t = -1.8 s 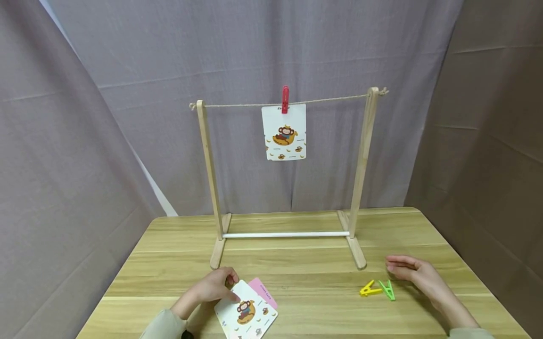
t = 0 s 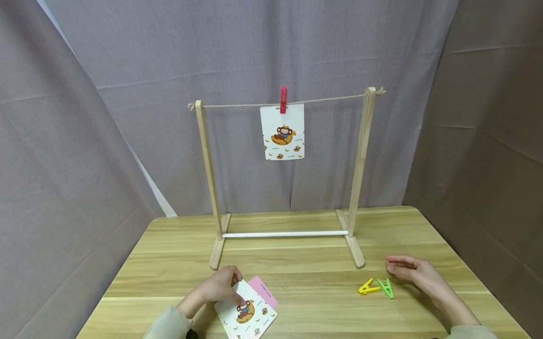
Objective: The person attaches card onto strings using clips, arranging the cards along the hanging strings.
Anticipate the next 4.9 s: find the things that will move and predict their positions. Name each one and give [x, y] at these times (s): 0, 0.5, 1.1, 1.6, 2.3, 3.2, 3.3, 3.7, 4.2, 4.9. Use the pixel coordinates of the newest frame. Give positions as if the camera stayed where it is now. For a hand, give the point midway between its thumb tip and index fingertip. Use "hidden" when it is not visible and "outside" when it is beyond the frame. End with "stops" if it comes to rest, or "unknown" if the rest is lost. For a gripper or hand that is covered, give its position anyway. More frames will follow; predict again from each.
white monkey card: [245, 313] [245, 312] [246, 310] [246, 309] [247, 308] [248, 306] [248, 306] [248, 304] [248, 302] [249, 298]

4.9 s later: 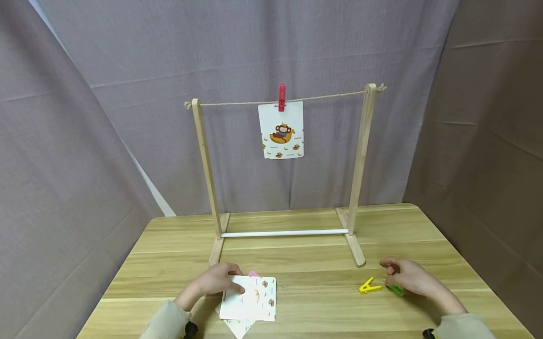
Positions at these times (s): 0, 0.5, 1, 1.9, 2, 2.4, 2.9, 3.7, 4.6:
white monkey card: [249, 298] [248, 296] [249, 295] [248, 288] [248, 287] [248, 280] [245, 265] [239, 247] [241, 220]
green clothespin: [395, 289] [397, 290] [396, 288] [396, 275] [396, 274] [395, 270] [393, 263] [394, 254] [396, 247]
left hand: [254, 284] [253, 285] [252, 283] [251, 276] [251, 275] [251, 268] [247, 255] [240, 238] [241, 214]
right hand: [391, 270] [390, 275] [392, 278] [396, 268] [396, 267] [397, 264] [397, 256] [398, 248] [400, 241]

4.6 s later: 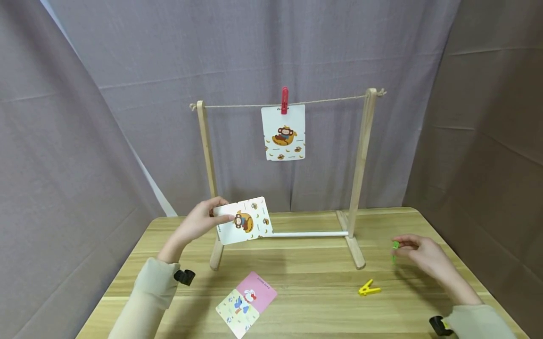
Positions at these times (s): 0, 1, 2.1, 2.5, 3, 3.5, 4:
white monkey card: [243, 220] [245, 195] [236, 165] [236, 161] [231, 155] [228, 149] [229, 145]
green clothespin: [395, 250] [398, 234] [403, 200] [405, 182] [406, 153] [420, 112] [425, 69]
left hand: [242, 214] [242, 191] [232, 168] [232, 165] [229, 162] [227, 158] [228, 154]
right hand: [399, 244] [402, 230] [409, 197] [413, 177] [412, 150] [428, 108] [434, 64]

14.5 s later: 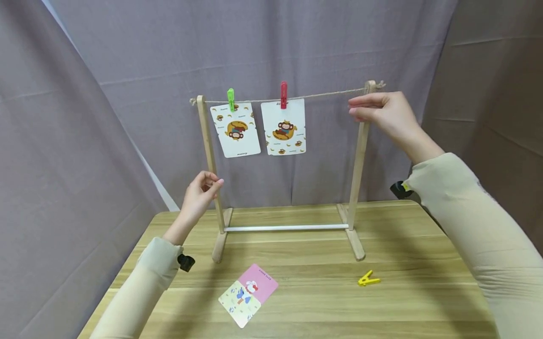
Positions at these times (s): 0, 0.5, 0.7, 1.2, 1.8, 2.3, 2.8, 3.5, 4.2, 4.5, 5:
left hand: [230, 180] [230, 187] [230, 192] [233, 200] [236, 212] [238, 218] [239, 226] [247, 238] [253, 251] [255, 255] [255, 262]
right hand: [357, 109] [367, 128] [368, 135] [375, 148] [379, 168] [380, 182] [382, 200] [378, 228] [377, 244] [377, 248] [377, 257]

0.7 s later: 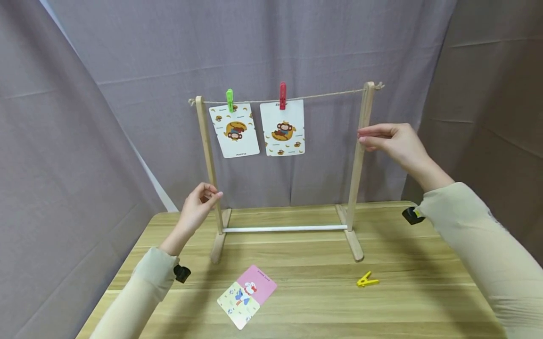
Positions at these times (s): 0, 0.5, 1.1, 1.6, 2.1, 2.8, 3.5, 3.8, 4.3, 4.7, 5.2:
left hand: [229, 193] [231, 201] [234, 213] [236, 219] [238, 227] [246, 239] [251, 252] [254, 257] [253, 264] [254, 268] [257, 275]
right hand: [367, 136] [373, 149] [378, 169] [379, 183] [381, 201] [377, 229] [375, 245] [376, 249] [376, 258] [374, 261] [377, 265]

